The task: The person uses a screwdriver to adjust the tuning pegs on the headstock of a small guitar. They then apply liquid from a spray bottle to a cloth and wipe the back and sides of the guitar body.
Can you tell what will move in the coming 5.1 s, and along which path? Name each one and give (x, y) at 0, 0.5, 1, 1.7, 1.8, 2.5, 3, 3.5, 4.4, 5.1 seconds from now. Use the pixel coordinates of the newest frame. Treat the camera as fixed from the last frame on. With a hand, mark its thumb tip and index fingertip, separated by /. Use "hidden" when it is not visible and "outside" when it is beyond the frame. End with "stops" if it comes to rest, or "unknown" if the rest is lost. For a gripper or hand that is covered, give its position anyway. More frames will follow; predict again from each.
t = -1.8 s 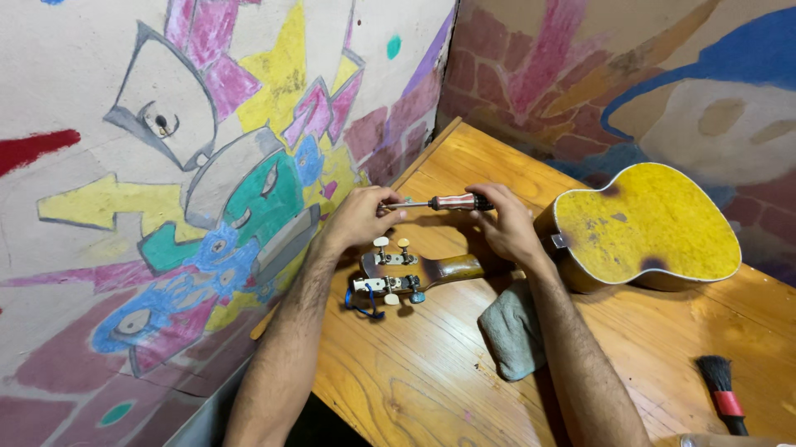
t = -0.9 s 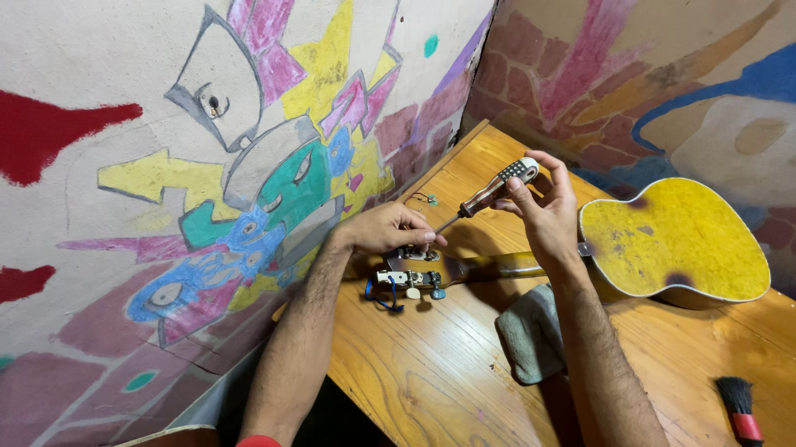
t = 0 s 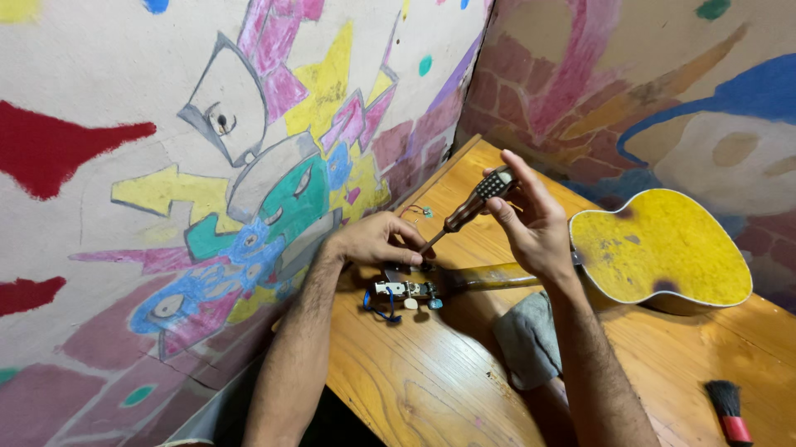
screwdriver with stars-and-stripes handle: (466, 211) (448, 212) (434, 201) (433, 198) (434, 197) (426, 191) (443, 197) (432, 195) (429, 197) (438, 194)
left hand: (418, 263)/(427, 255) (409, 266)/(417, 257) (408, 269)/(415, 259) (402, 266)/(415, 256) (405, 267)/(415, 257) (408, 266)/(412, 258) (406, 268)/(414, 258) (403, 265)/(413, 256) (418, 251)/(416, 237) (423, 257)/(417, 244)
right hand: (491, 203)/(506, 153) (456, 203)/(473, 163) (449, 199)/(446, 149) (427, 201)/(450, 143) (426, 195)/(451, 144) (417, 202)/(420, 180) (413, 214)/(433, 196) (424, 211)/(422, 175) (415, 213)/(424, 177) (427, 203)/(453, 148)

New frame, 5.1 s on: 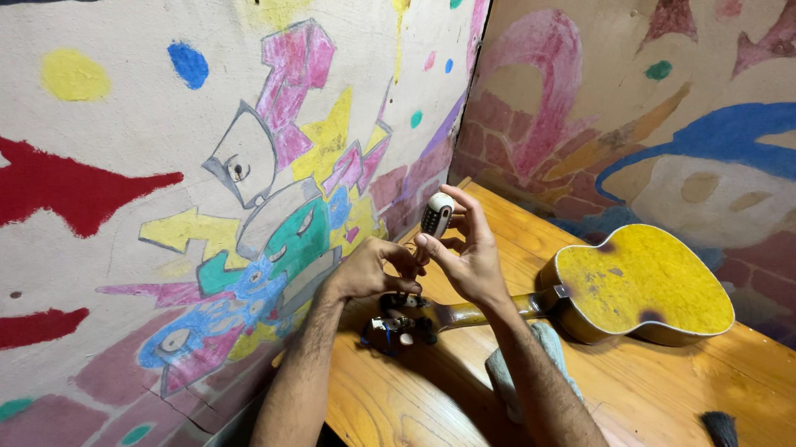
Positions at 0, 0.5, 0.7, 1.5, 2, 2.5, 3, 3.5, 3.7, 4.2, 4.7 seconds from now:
left hand: (418, 292)/(412, 280) (412, 291)/(412, 279) (410, 288)/(416, 278) (412, 290)/(418, 277) (411, 294)/(417, 279) stops
right hand: (420, 240)/(442, 189) (419, 242)/(447, 187) (421, 239)/(440, 190) (425, 240)/(441, 191) (413, 249)/(428, 198) (412, 253)/(412, 225) (422, 259)/(419, 218) (413, 257)/(417, 224) (422, 259)/(416, 219) (412, 261)/(413, 244) (421, 255)/(418, 213)

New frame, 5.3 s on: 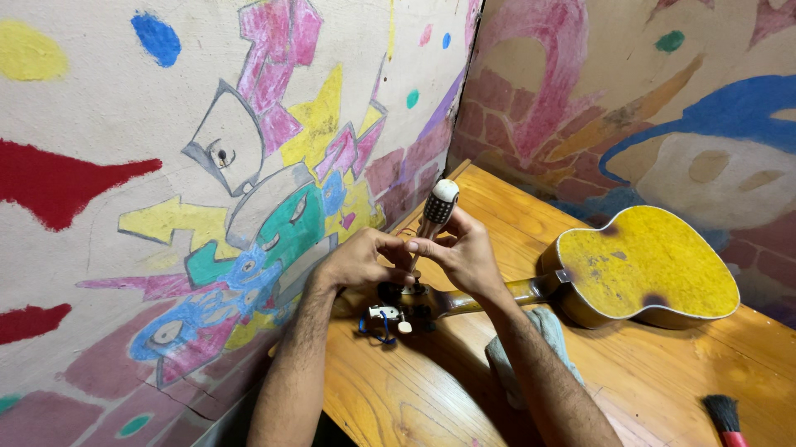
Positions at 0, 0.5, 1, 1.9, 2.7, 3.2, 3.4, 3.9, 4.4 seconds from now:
screwdriver with stars-and-stripes handle: (432, 221) (418, 213) (418, 219) (466, 222) (458, 248) (455, 249) (457, 251) (476, 268) (476, 268)
left hand: (409, 284)/(407, 272) (400, 279)/(407, 268) (399, 280)/(405, 264) (423, 279)/(423, 264) (433, 277)/(431, 265) (432, 277)/(431, 265) (431, 277)/(430, 266) (449, 290)/(450, 275) (596, 403)/(599, 385)
right hand: (410, 244)/(421, 223) (419, 235)/(417, 201) (421, 241)/(422, 205) (462, 228)/(466, 210) (450, 252)/(447, 232) (450, 256)/(447, 232) (451, 264)/(452, 232) (495, 295)/(493, 255) outside/(729, 397)

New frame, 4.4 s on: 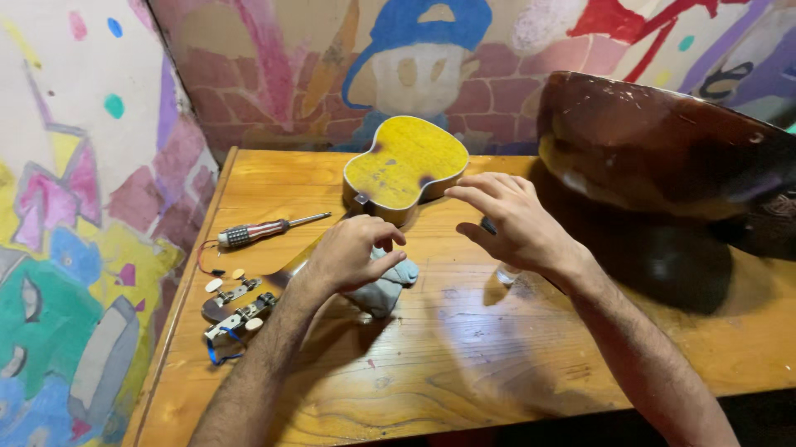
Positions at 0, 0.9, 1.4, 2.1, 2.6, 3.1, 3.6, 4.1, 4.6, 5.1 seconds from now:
small yellow guitar: (394, 174) (392, 169) (390, 169) (395, 143) (390, 133) (388, 131) (392, 126) (399, 138) (408, 142) (403, 145)
clear spray bottle: (507, 269) (503, 212) (466, 195) (442, 202) (477, 180) (513, 167) (522, 162) (493, 168) (482, 144) (522, 141)
left hand: (401, 257)/(398, 244) (367, 217)/(339, 192) (359, 225)/(333, 207) (365, 207)/(337, 196) (357, 205)/(329, 191) (348, 202)/(321, 178) (336, 197)/(316, 163) (338, 198)/(325, 170) (341, 174)/(341, 161) (330, 178)/(334, 162)
right hand: (461, 234)/(450, 196) (509, 181)/(494, 183) (481, 142)/(458, 186) (424, 200)/(449, 205) (458, 168)/(473, 192) (522, 129)/(496, 169) (525, 118)/(502, 159) (471, 137)/(467, 182) (449, 132)/(451, 173) (514, 87)/(497, 138)

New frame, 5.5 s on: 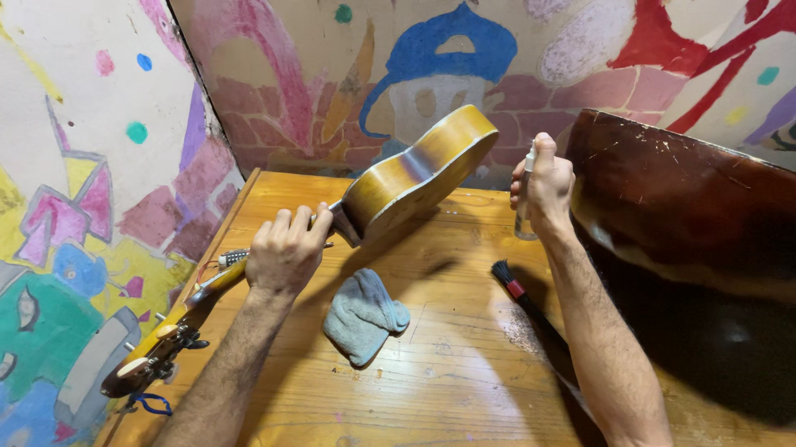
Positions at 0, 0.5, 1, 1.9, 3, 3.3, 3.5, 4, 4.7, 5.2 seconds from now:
small yellow guitar: (400, 185) (405, 177) (395, 172) (366, 172) (357, 158) (360, 139) (359, 129) (378, 119) (394, 148) (408, 161)
clear spray bottle: (526, 196) (470, 238) (464, 239) (426, 237) stops
light blue cloth: (363, 317) (363, 317) (363, 317) (363, 317) (356, 293) (352, 238) (362, 216) (366, 200) (527, 146) (542, 134)
left hand: (318, 219)/(319, 208) (335, 236)/(314, 218) (334, 239)/(308, 226) (315, 238)/(293, 225) (308, 240)/(292, 225) (315, 233)/(302, 223) (321, 230)/(310, 215) (335, 236)/(328, 224) (339, 241)/(322, 229) (341, 241)/(323, 209)
right hand: (547, 133)/(518, 176) (482, 180)/(465, 222) (490, 171)/(468, 208) (423, 245)/(440, 214) (363, 299)/(360, 279) (375, 236)/(361, 214) (359, 245)/(343, 230) (365, 227)/(364, 230) (505, 175)/(527, 147) (539, 157)/(539, 130)

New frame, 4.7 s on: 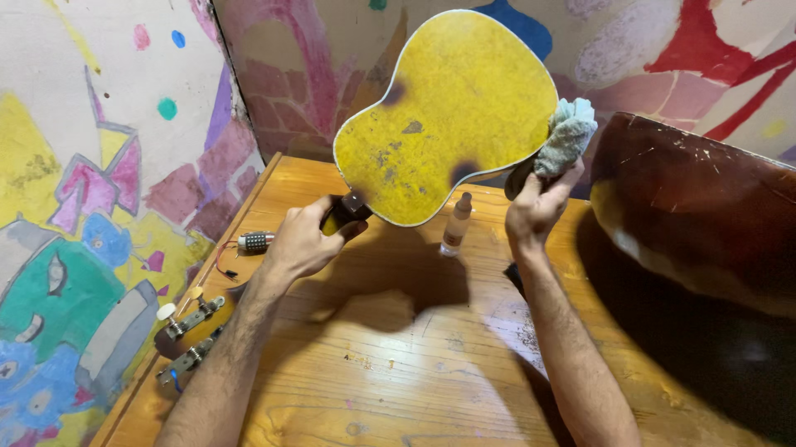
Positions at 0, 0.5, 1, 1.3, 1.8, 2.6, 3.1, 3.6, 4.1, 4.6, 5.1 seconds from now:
small yellow guitar: (423, 137) (436, 151) (444, 160) (451, 169) (496, 143) (490, 118) (431, 159) (434, 151) (443, 157) (454, 177) (455, 184)
light blue cloth: (560, 143) (576, 131) (557, 103) (481, 154) (452, 154) (432, 149) (538, 73) (519, 79) (510, 120) (508, 159) (500, 182)
left hand: (362, 227)/(343, 215) (363, 228)/(347, 195) (370, 233)/(353, 196) (375, 236)/(362, 201) (381, 237)/(369, 193) (367, 219)/(353, 171) (341, 229)/(330, 187) (349, 226)/(338, 178) (357, 232)/(343, 185) (379, 248)/(357, 211) (380, 256)/(357, 220)
right hand: (534, 171)/(559, 144) (572, 155)/(572, 127) (519, 149)/(575, 104) (441, 211)/(476, 153) (412, 221)/(437, 161) (409, 199)/(421, 145) (515, 113)/(562, 74) (494, 125)/(534, 77) (479, 163)/(515, 118) (491, 209)/(518, 161) (477, 229)/(504, 181)

